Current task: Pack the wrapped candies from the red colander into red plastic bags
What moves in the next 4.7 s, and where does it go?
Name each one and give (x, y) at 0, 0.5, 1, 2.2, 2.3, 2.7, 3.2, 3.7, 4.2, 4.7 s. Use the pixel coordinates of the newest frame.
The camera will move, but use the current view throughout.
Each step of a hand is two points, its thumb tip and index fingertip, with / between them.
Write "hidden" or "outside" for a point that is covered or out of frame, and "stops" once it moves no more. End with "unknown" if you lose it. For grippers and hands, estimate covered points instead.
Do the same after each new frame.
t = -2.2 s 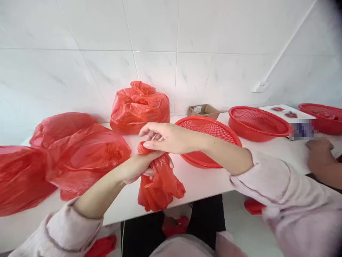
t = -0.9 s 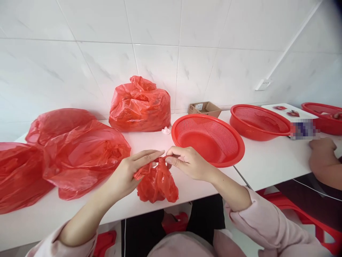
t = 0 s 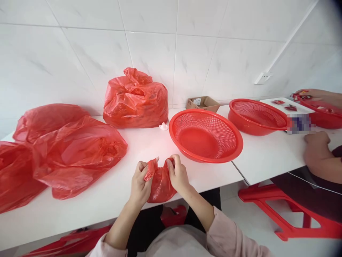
small filled red plastic bag: (160, 182) (162, 184) (165, 191) (163, 188) (167, 191) (162, 185) (162, 169) (161, 184) (163, 189) (158, 182)
left hand: (152, 170)/(156, 159) (146, 182)/(152, 177) (147, 187)/(153, 188) (161, 175)/(164, 166) (170, 179)/(174, 177) (154, 163)/(160, 161) (158, 169)/(158, 167) (160, 176)/(153, 168) (159, 171)/(148, 168) (158, 172)/(154, 165)
right hand: (170, 161)/(168, 162) (174, 167)/(174, 168) (174, 172)/(172, 173) (161, 164)/(165, 163) (154, 165)/(154, 165) (168, 147)/(168, 145) (172, 170)/(173, 170) (166, 174)/(158, 166) (161, 178)/(161, 185) (164, 177)/(161, 175)

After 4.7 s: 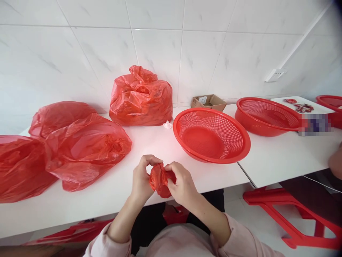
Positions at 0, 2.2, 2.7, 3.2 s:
right hand: (167, 175)/(164, 173) (173, 184)/(170, 186) (271, 137)/(267, 129) (261, 131)/(277, 128)

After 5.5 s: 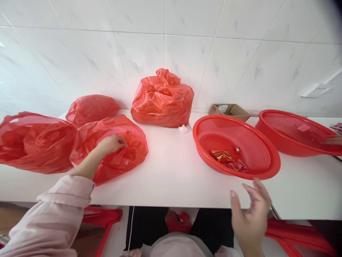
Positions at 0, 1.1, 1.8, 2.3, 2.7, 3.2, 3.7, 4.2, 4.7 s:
large translucent red plastic bag: (111, 148) (126, 137) stops
small red plastic bag: hidden (137, 152) (154, 161) (183, 173) (152, 179) (152, 188) (154, 176) (165, 181) (174, 192)
left hand: (127, 140)/(123, 141) (117, 152)/(114, 149) (118, 155)/(110, 158) (138, 167)/(134, 159) (138, 159)/(136, 160) (143, 165)/(140, 171) unknown
right hand: (231, 191)/(243, 182) (147, 143)/(141, 144) (186, 156)/(187, 155) (198, 153)/(195, 149) (196, 159)/(195, 157) (172, 175)/(174, 161) (196, 161)/(198, 158) (178, 184)/(174, 170) (189, 175)/(184, 168)

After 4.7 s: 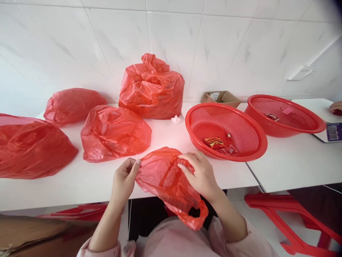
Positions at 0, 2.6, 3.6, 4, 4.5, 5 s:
large translucent red plastic bag: (116, 133) (116, 133) (142, 154) (146, 155) (109, 145) (106, 131)
left hand: (139, 160)/(137, 171) (63, 127)/(47, 129) (96, 174)/(105, 176) (107, 172)/(115, 173) (75, 153)/(80, 148) (151, 142)/(154, 137)
right hand: (184, 164)/(178, 158) (175, 175)/(171, 176) (120, 172)/(120, 172) (121, 174)/(122, 173) unknown

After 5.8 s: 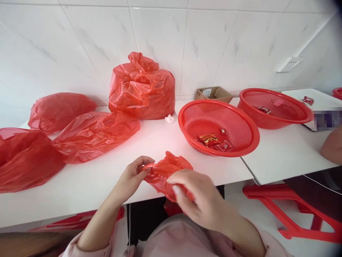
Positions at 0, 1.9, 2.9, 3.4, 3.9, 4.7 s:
small red plastic bag: (168, 175) (184, 174) stops
gold and red wrapped candy: (208, 139) hidden (182, 163) (186, 165) stops
dark red wrapped candy: hidden hidden (203, 143) (203, 143) (205, 139) (168, 168)
left hand: (154, 167)/(155, 164) (163, 174)/(161, 161) (161, 172)/(157, 154) (159, 174)/(153, 155) (159, 173)/(153, 155) (160, 171)/(152, 153)

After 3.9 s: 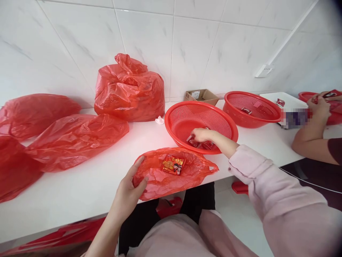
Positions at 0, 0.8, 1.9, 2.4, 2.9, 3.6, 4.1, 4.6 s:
red plastic colander: (201, 127) (201, 127) (201, 127) (201, 127) (201, 127) (201, 127) (201, 127) (201, 134)
small red plastic bag: (172, 172) (172, 173) (172, 173) (171, 173) (169, 176) (170, 176) (167, 175) (152, 178)
dark red wrapped candy: (192, 139) (153, 169) stops
red and white wrapped candy: (208, 145) (208, 145) (208, 145) (201, 134) (157, 178) stops
small red wrapped candy: (206, 129) (206, 129) (206, 129) (206, 129) (206, 129) (196, 134) (157, 163) (157, 163)
left hand: (147, 176)/(141, 157) (148, 174)/(140, 156) (149, 173)/(139, 155) (149, 173)/(139, 155) (150, 171)/(141, 154) (146, 174)/(137, 156) (142, 172)/(133, 155) (130, 166)/(118, 151)
right hand: (191, 143)/(190, 141) (191, 148)/(189, 146) (194, 136)/(191, 130) (200, 140)/(196, 136) unknown

